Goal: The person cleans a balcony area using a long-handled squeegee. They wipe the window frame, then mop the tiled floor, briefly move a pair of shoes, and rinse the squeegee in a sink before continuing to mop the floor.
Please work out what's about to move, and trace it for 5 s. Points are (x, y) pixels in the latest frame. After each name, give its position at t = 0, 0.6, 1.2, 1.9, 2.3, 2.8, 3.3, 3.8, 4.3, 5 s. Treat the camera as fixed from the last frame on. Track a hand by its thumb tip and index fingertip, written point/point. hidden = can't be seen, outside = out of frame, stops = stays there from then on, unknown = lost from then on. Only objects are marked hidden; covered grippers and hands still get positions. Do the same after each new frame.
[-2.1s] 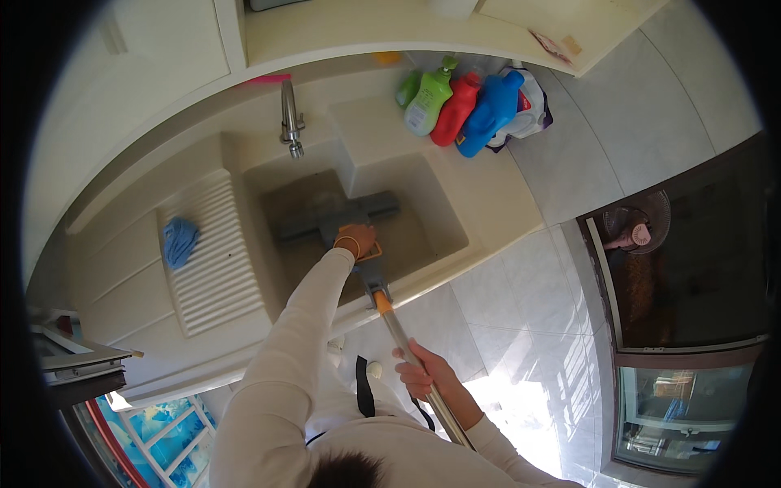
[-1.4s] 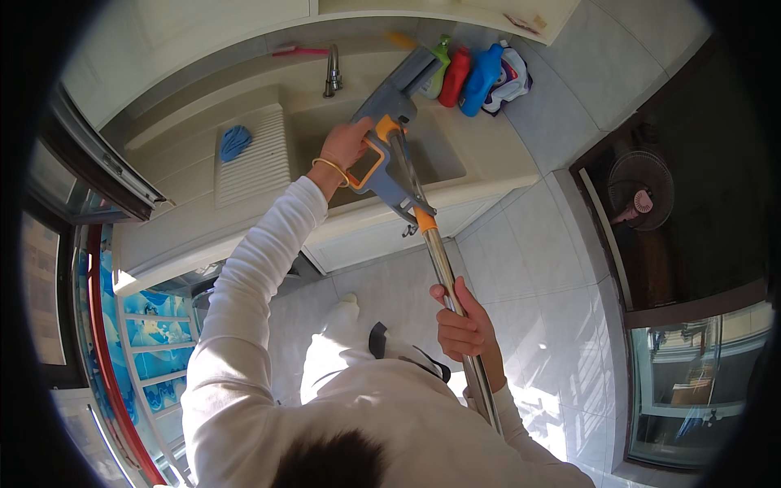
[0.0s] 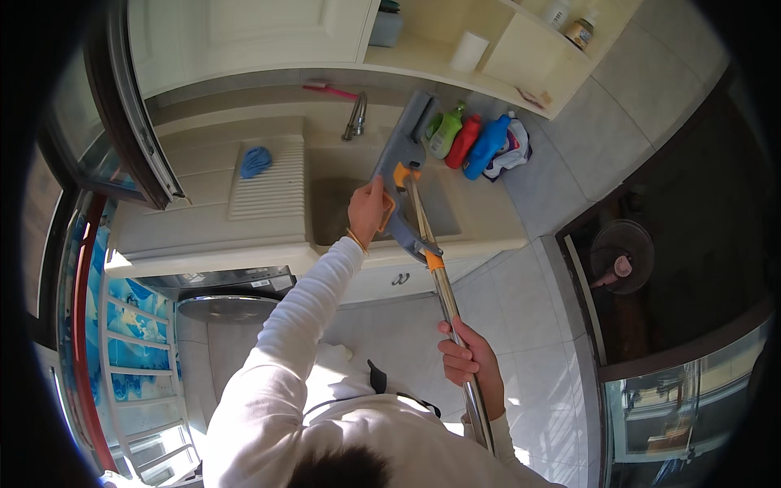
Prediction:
long-handled grey and orange squeegee mop: (445, 296) (440, 289) (443, 287) (414, 292) (404, 290) (440, 293) (404, 339) (503, 435) outside hidden
left hand: (379, 180)/(385, 198) (356, 221)/(355, 215) (362, 270)/(373, 285) (328, 194)/(331, 224) (344, 196)/(351, 199) (347, 281)/(367, 279) (384, 193)/(391, 206) (460, 233)/(459, 228) (552, 478)/(545, 483) outside
right hand: (458, 319)/(449, 331) (450, 301)/(442, 313) (446, 299)/(443, 313) (422, 306)/(420, 324) (422, 310)/(420, 325) (437, 301)/(440, 315) (425, 392)/(425, 379) (535, 469)/(536, 474) unknown

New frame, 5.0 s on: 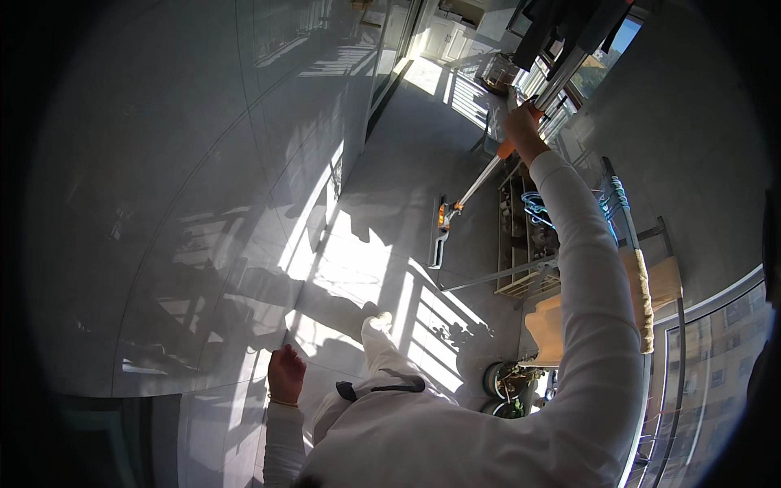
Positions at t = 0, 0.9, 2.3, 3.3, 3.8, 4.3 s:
long-handled grey and orange squeegee mop: (491, 168) (491, 117) (455, 44) (440, 32) (442, 59) (456, 62)
left hand: (283, 349)/(287, 348) (406, 79)/(405, 77) (461, 51)/(461, 56) (441, 42)/(436, 42) (444, 65)/(442, 68) (455, 69)/(454, 70)
right hand: (519, 132)/(518, 127) (520, 98)/(522, 99) (469, 45)/(471, 45) (442, 29)/(445, 33) (457, 37)/(459, 41) (453, 35)/(458, 40)

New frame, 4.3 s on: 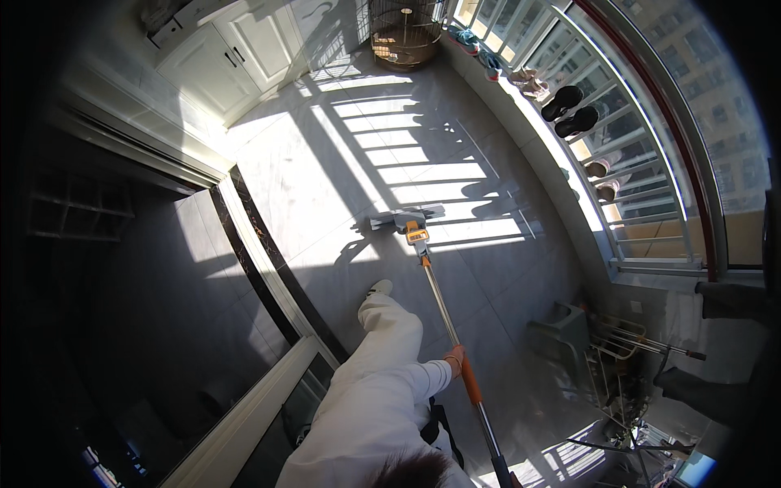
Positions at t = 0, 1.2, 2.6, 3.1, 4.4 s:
long-handled grey and orange squeegee mop: (454, 339) (527, 319) (583, 328) (557, 373) (436, 384)
left hand: (465, 347)/(466, 352) (545, 335)/(534, 342) (571, 354)/(566, 344) (544, 405)/(537, 396) (452, 385)/(432, 383)
right hand: outside/(513, 473) (583, 473)/(587, 469) (574, 462)/(587, 446) outside/(534, 485) (534, 462)/(524, 442)

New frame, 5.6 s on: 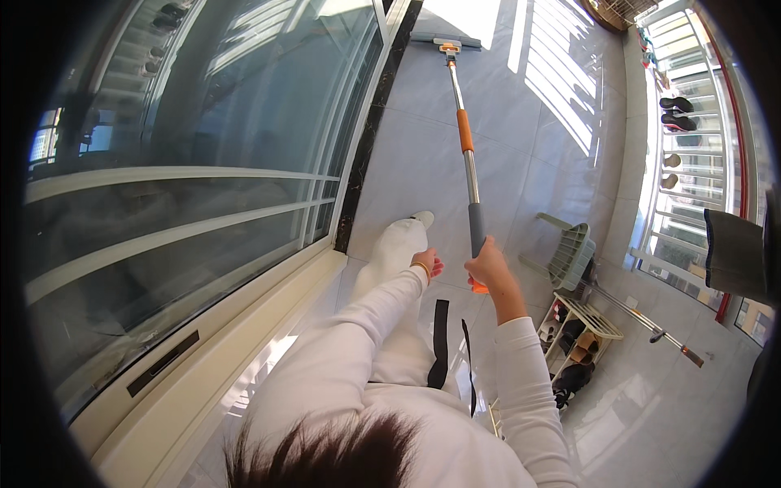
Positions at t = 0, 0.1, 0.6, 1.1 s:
long-handled grey and orange squeegee mop: (463, 116) (453, 166) (420, 398) (415, 345)
left hand: (434, 250)/(435, 254) (434, 269)/(436, 276) (426, 415)/(422, 409) (415, 350)/(409, 343)
right hand: (472, 264)/(484, 246) (457, 319)/(469, 301) outside (401, 465)/(405, 464)

